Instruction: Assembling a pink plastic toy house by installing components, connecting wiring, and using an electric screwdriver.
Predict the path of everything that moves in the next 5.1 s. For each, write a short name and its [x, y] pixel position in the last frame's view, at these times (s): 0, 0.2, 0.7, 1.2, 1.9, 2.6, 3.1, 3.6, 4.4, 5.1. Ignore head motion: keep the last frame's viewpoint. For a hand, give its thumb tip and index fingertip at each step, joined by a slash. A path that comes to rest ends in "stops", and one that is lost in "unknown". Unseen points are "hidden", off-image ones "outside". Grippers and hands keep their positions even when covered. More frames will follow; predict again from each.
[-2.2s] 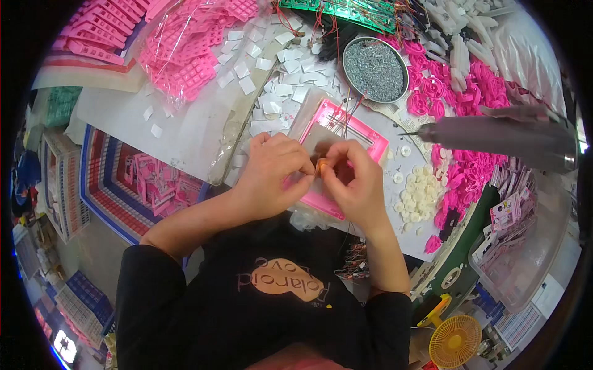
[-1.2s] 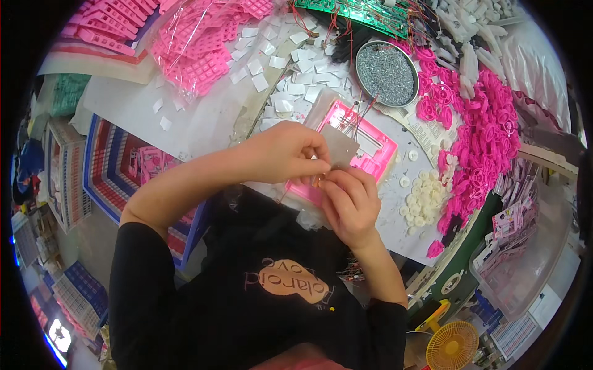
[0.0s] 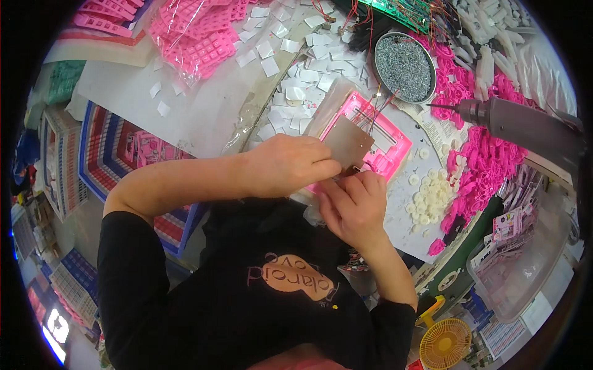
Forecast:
small wired metal contact: hidden hidden hidden [317, 137] [330, 129] [350, 173] [357, 207] hidden hidden hidden
left hand: [310, 180]/[334, 170] [313, 167]/[332, 157] [282, 191]/[275, 187] [326, 152]/[325, 146] [315, 140]/[313, 138] [336, 177]/[340, 170] [352, 195]/[355, 191] [344, 209]/[356, 199] [329, 217]/[353, 211] [363, 114]/[359, 103]
right hand: [323, 194]/[327, 181] [322, 194]/[323, 177] [317, 193]/[326, 166] [322, 208]/[321, 179] [317, 172]/[324, 163] [357, 180]/[360, 163] [358, 215]/[361, 213] [361, 222]/[362, 217] [376, 142]/[383, 139] [372, 135]/[373, 132]

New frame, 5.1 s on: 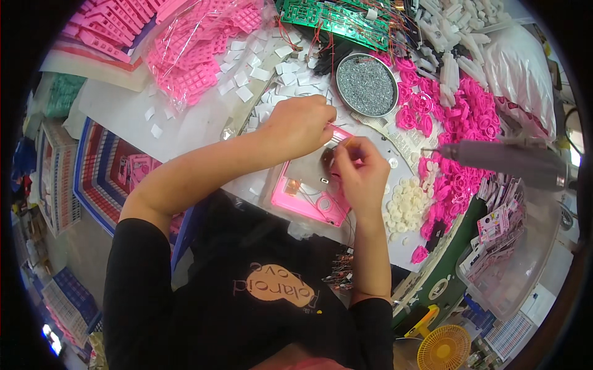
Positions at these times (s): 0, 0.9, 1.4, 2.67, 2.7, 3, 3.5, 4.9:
left hand: [330, 131]/[326, 122] [334, 142]/[333, 134] [328, 167]/[331, 162] [339, 149]/[335, 144] [340, 149]/[335, 144] [339, 150]/[335, 144] [346, 135]/[349, 131] [325, 153]/[327, 147]
right hand: [338, 148]/[339, 147] [346, 157]/[351, 155] [335, 182]/[342, 179] [341, 172]/[343, 165] [342, 176]/[343, 168] [344, 180]/[339, 169] [338, 176]/[339, 161] [338, 158]/[343, 152]

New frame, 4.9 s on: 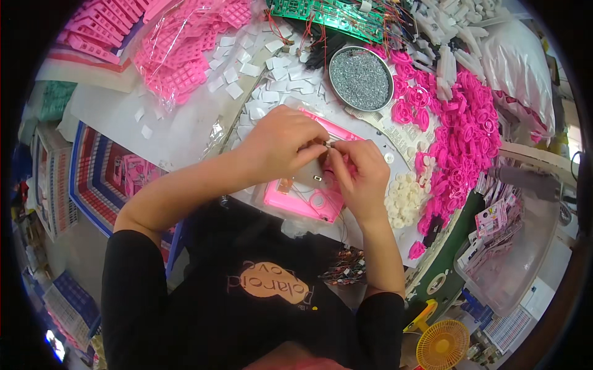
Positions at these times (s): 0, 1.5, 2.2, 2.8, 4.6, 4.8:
left hand: [318, 149]/[320, 143] [303, 163]/[313, 158] [301, 137]/[303, 132] [305, 147]/[311, 141] [307, 150]/[304, 143] [310, 149]/[304, 143]
right hand: [332, 154]/[336, 147] [337, 152]/[339, 127] [353, 166]/[355, 125] [309, 174]/[327, 123] [322, 184]/[318, 154] [321, 186]/[318, 152]

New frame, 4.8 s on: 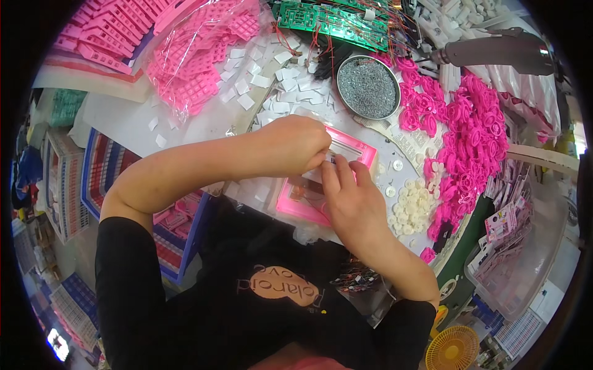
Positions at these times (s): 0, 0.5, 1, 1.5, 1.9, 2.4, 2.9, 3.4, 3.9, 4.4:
grey electric screwdriver: [498, 53] [521, 143] [482, 128] [456, 242] [448, 239] [432, 206] [431, 209] [430, 202] [436, 179] [525, 124]
white plastic motor gearbox: [329, 169] [323, 169] [323, 169] [337, 171] [339, 170] [328, 172] [334, 172] [333, 173] [333, 173] [339, 145]
left hand: [318, 158]/[313, 153] [360, 96]/[358, 92] [365, 94]/[361, 90] [327, 187]/[329, 183] [326, 189]/[328, 174] [307, 183]/[314, 161] [311, 186]/[315, 162] [311, 185]/[313, 166] [311, 182]/[314, 163] [310, 171]/[312, 132]
right hand: [331, 194]/[327, 161] [508, 133]/[527, 122] [448, 112]/[459, 87] [411, 244]/[441, 202] [390, 234]/[411, 201] [352, 178]/[375, 152] [345, 182]/[365, 160] [333, 173]/[356, 152] [330, 190]/[356, 129] [354, 143]/[356, 142]

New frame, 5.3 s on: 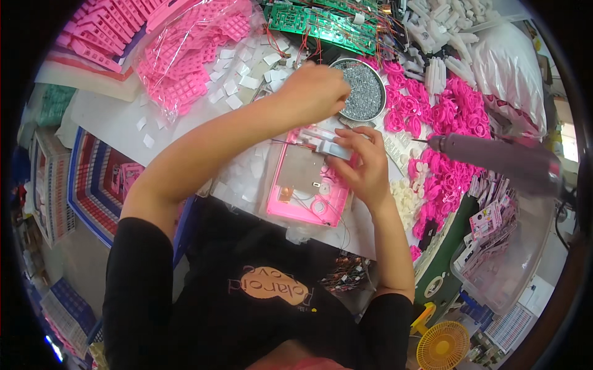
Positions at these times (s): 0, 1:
grey electric screwdriver: [496, 157] [470, 169]
white plastic motor gearbox: [326, 143] [339, 151]
left hand: [336, 110]/[337, 102] [358, 130]/[351, 122]
right hand: [334, 160]/[340, 140] [429, 153]/[450, 118]

